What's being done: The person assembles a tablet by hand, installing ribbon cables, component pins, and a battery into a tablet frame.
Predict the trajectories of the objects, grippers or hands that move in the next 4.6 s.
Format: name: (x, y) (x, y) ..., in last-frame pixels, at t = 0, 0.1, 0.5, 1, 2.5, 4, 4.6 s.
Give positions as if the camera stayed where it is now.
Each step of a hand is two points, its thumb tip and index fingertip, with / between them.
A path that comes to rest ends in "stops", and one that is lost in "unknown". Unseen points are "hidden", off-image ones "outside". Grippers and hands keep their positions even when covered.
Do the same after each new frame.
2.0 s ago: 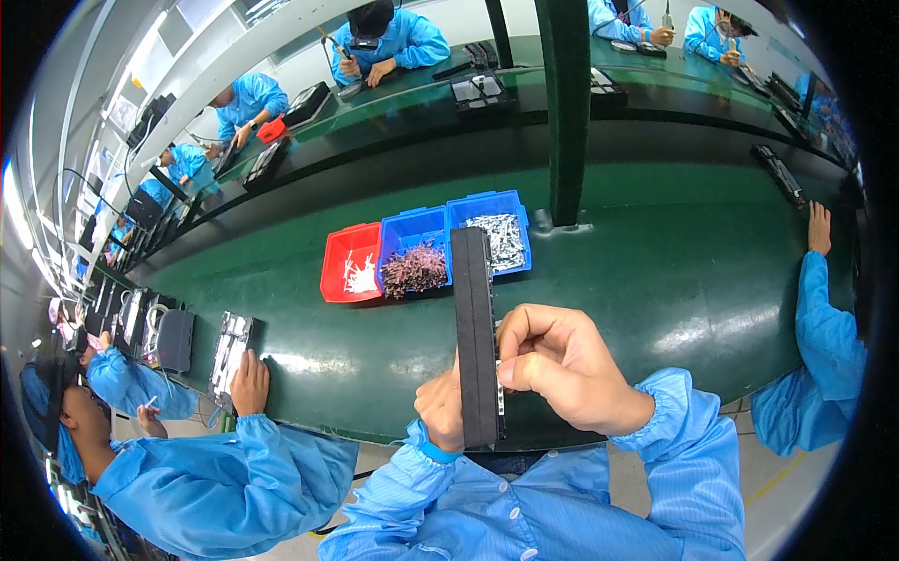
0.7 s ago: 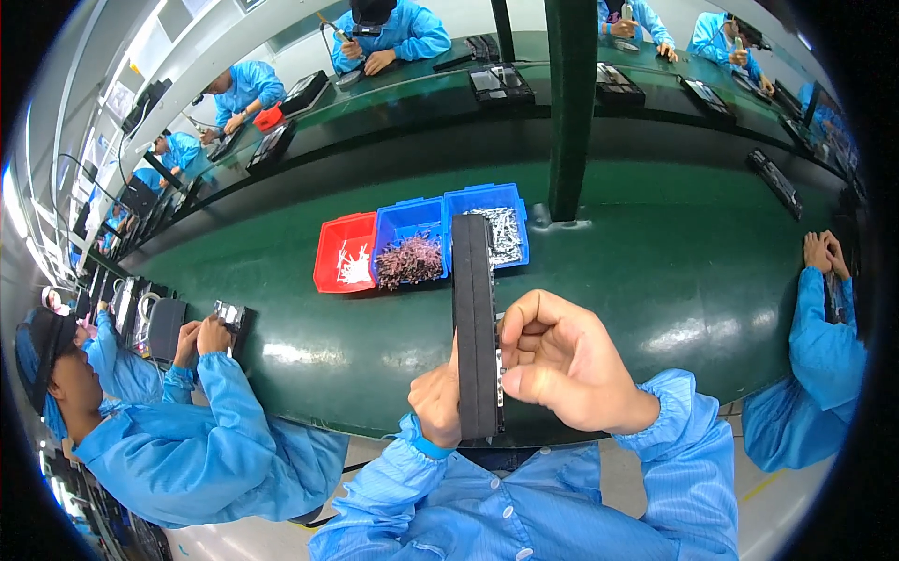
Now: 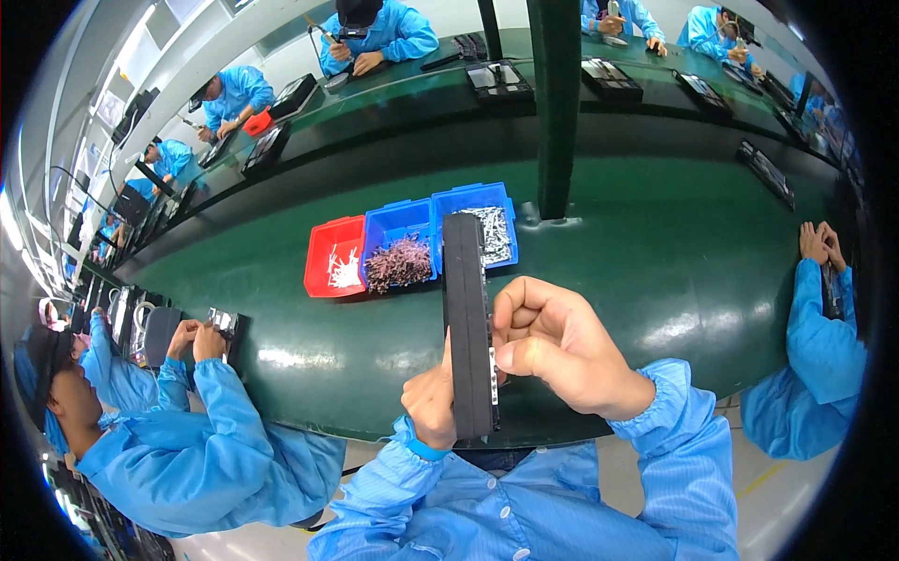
black tablet frame with open back: (468, 325) (465, 325) (470, 322) (432, 322) (603, 149) (503, 151) (503, 151)
thin pink strip: hidden hidden hidden hidden hidden (457, 292) (500, 339)
left hand: (482, 370)/(457, 329) (478, 371)/(461, 333) (480, 372)/(455, 329) (442, 368)/(431, 355) (417, 264)/(413, 260) (432, 291)/(434, 285) (489, 344)/(491, 328)
right hand: (496, 358)/(497, 327) (498, 370)/(495, 329) (492, 391)/(497, 335) (591, 324)/(590, 312) (622, 199)/(611, 190) (556, 272)/(554, 261) (508, 347)/(508, 338)

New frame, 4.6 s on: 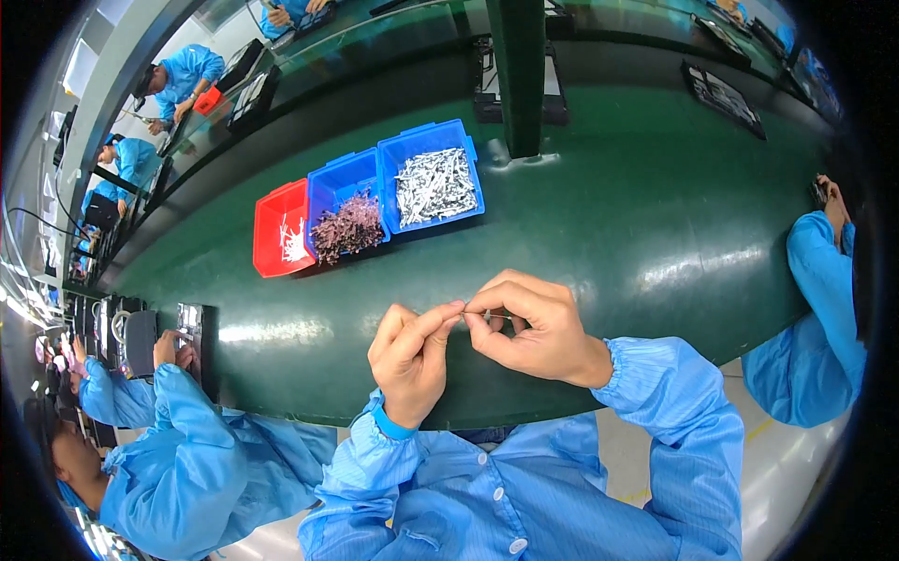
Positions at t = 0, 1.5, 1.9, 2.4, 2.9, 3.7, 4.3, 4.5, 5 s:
black tablet frame with open back: (723, 97) (723, 97) (723, 97) (647, 55) (625, 51) (574, 326) (530, 345) (515, 367) (518, 375)
thin pink strip: (466, 311) (472, 305) (521, 313) (532, 310) (533, 304) (565, 302) (520, 305) (506, 338) (462, 352)
left hand: (455, 316)/(455, 300) (441, 307)/(441, 299) (497, 320)/(498, 309) (510, 318)/(511, 308) (511, 311)/(512, 304) (543, 312)/(545, 300) (509, 317)/(505, 306) (493, 349)/(491, 340) (453, 355)/(451, 343)
right hand: (477, 321)/(475, 311) (592, 186)/(594, 187) (728, 134)/(750, 131) (708, 112)/(710, 119) (657, 85)/(664, 99) (603, 406)/(572, 420) (559, 259)/(571, 244) (539, 292)/(554, 272) (472, 376)/(473, 351)

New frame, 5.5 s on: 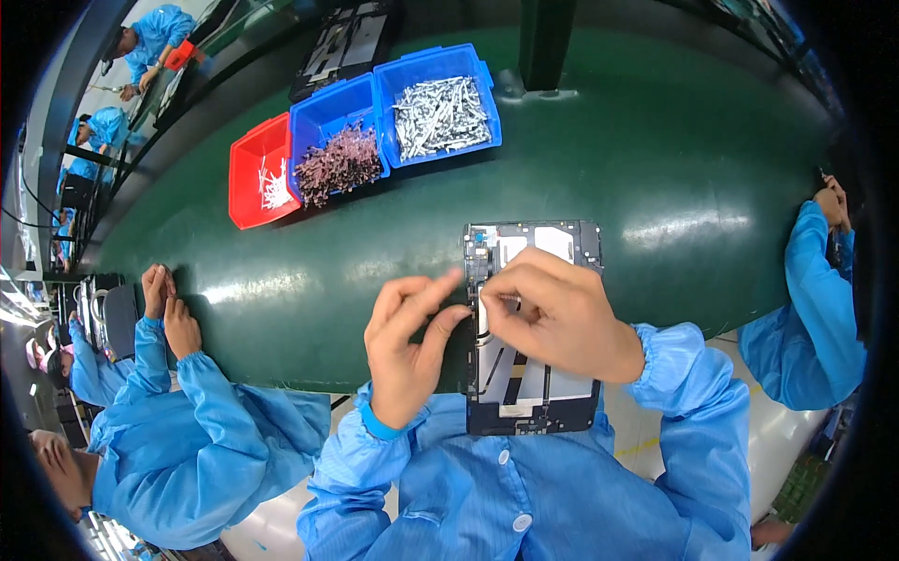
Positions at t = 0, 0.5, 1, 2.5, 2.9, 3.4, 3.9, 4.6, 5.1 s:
small white button strip: hidden hidden hidden hidden hidden hidden (434, 126) (462, 261) (509, 225)
left hand: (458, 309)/(456, 280) (458, 288)/(456, 288) (458, 290)/(456, 294) (464, 289)/(457, 285) (472, 284)/(461, 279) (455, 267)/(443, 275) (451, 266)/(442, 274) (450, 257)/(450, 256) (286, 219)/(302, 220)
right hand: (494, 305)/(493, 293) (490, 300)/(489, 290) (488, 300)/(492, 294) (508, 295)/(514, 289) (493, 189)/(494, 185) (447, 124)/(441, 128) (446, 122)/(448, 115) (478, 263)/(480, 254) (517, 239)/(522, 233)

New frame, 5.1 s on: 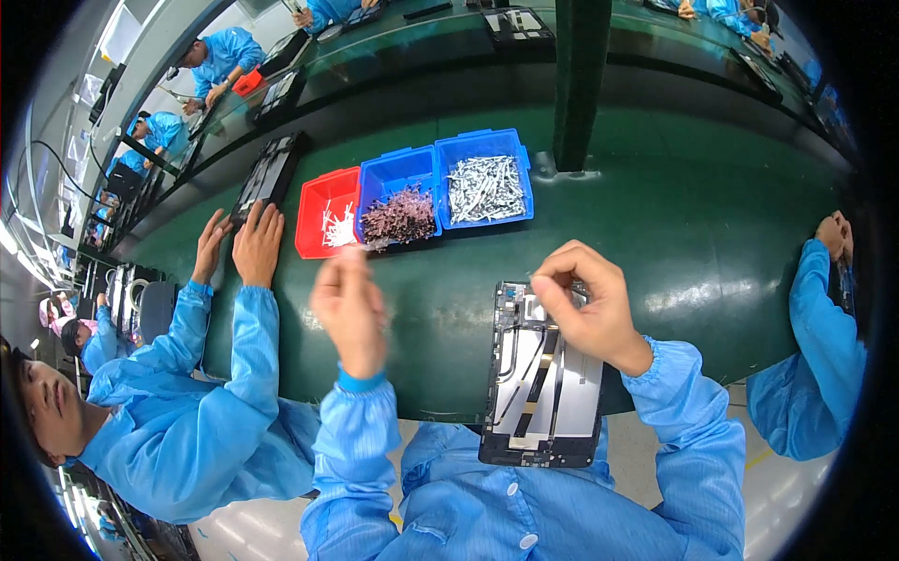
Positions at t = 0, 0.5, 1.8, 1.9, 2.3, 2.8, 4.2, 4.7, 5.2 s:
black tablet frame with open back: (545, 374) (545, 374) (469, 289) (469, 288) (470, 289) (474, 293) (478, 295) stops
small white button strip: (532, 278) (571, 340) (498, 344) (495, 348) (496, 356) (501, 359) (506, 353) stops
left hand: (352, 252)/(364, 256) (459, 366)/(448, 328) (475, 341)/(458, 294) (477, 344)/(457, 295) (483, 345)/(456, 296) (489, 344)/(457, 295) (497, 345)/(486, 331) (499, 339)/(457, 293) (508, 349)/(486, 330)
right hand: (538, 289)/(542, 284) (574, 335)/(579, 335) (507, 340)/(511, 340) (507, 342)/(511, 346) (503, 352)/(511, 352) (505, 356)/(516, 356) (518, 343)/(515, 295) (512, 373)/(513, 303) (514, 358)/(515, 296)

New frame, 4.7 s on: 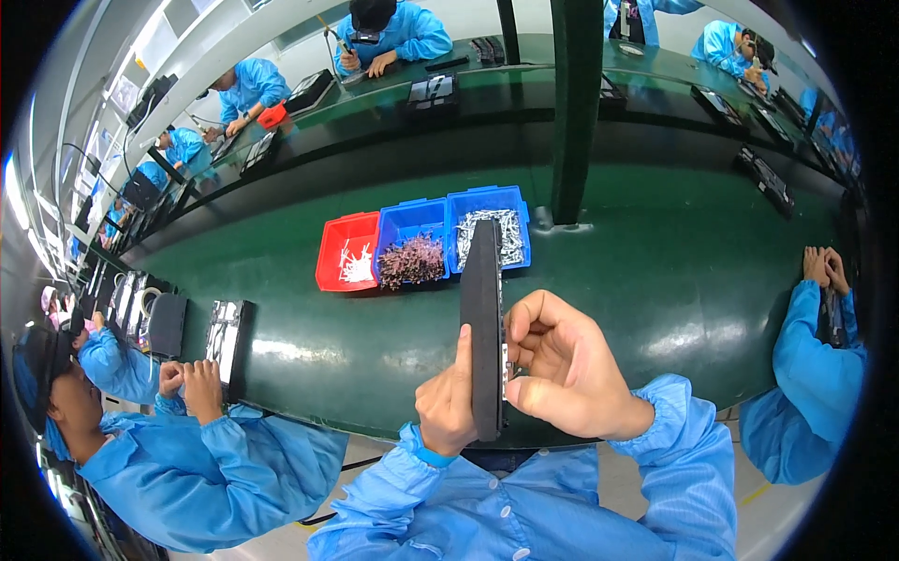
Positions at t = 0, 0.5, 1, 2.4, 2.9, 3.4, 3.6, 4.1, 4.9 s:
black tablet frame with open back: (485, 330) (486, 330) (486, 329) (628, 208) (605, 161) (488, 155) stops
thin pink strip: hidden hidden hidden hidden hidden hidden (503, 330) (517, 335) (513, 348)
left hand: (497, 370)/(463, 329) (505, 380)/(486, 362) (501, 371)/(468, 327) (420, 293)/(408, 272) (450, 260)/(442, 245) (448, 289)/(452, 275) (493, 353)/(519, 343) (498, 351)/(497, 337) (500, 355)/(500, 341)
right hand: (506, 390)/(509, 335) (508, 379)/(511, 330) (508, 402)/(515, 341) (662, 222)/(657, 231) (621, 209)/(616, 197) (572, 267)/(568, 264) (522, 330)/(509, 336) (523, 342)/(521, 336) (523, 354)/(526, 349)

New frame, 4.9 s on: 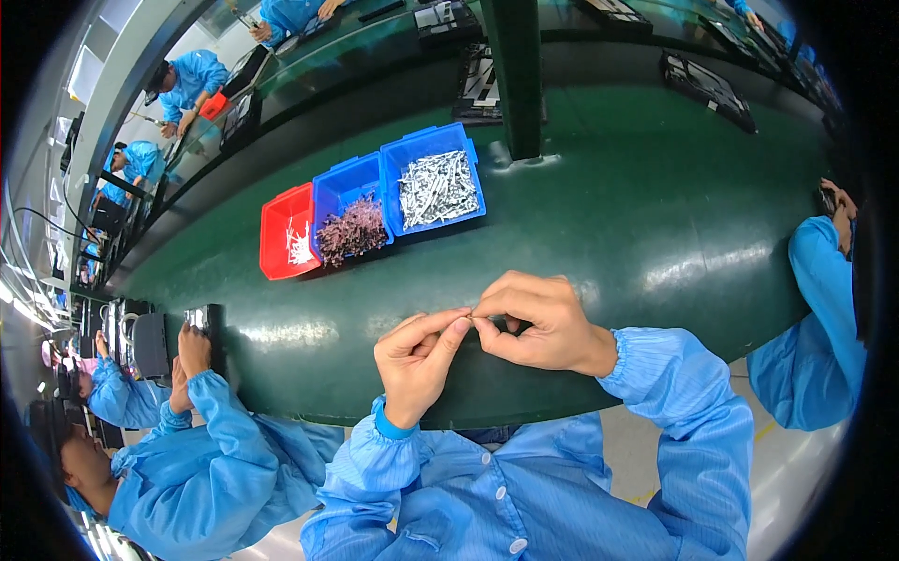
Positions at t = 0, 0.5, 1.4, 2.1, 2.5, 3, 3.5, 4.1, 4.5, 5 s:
black tablet frame with open back: (708, 90) (708, 90) (708, 90) (649, 60) (639, 122) (558, 345) (528, 355) (511, 378) stops
thin pink strip: (472, 316) (470, 319) (476, 306) (492, 313) (496, 319) (520, 314) (509, 324) (457, 354) (454, 341) (457, 342)
left hand: (460, 324)/(459, 308) (462, 325)/(465, 309) (452, 312)/(448, 301) (467, 319)/(464, 309) (472, 322)/(470, 311) (505, 326)/(507, 311) (500, 336)/(497, 321) (451, 359)/(449, 345) (442, 354)/(442, 339) (444, 342)/(443, 341)
right hand: (483, 323)/(484, 317) (481, 323)/(482, 320) (676, 140)/(685, 129) (689, 89)/(694, 102) (655, 160)/(651, 192) (527, 477)/(499, 484) (562, 277)/(578, 253) (467, 378)/(468, 352) (472, 356)/(468, 346) (472, 356)/(473, 349)

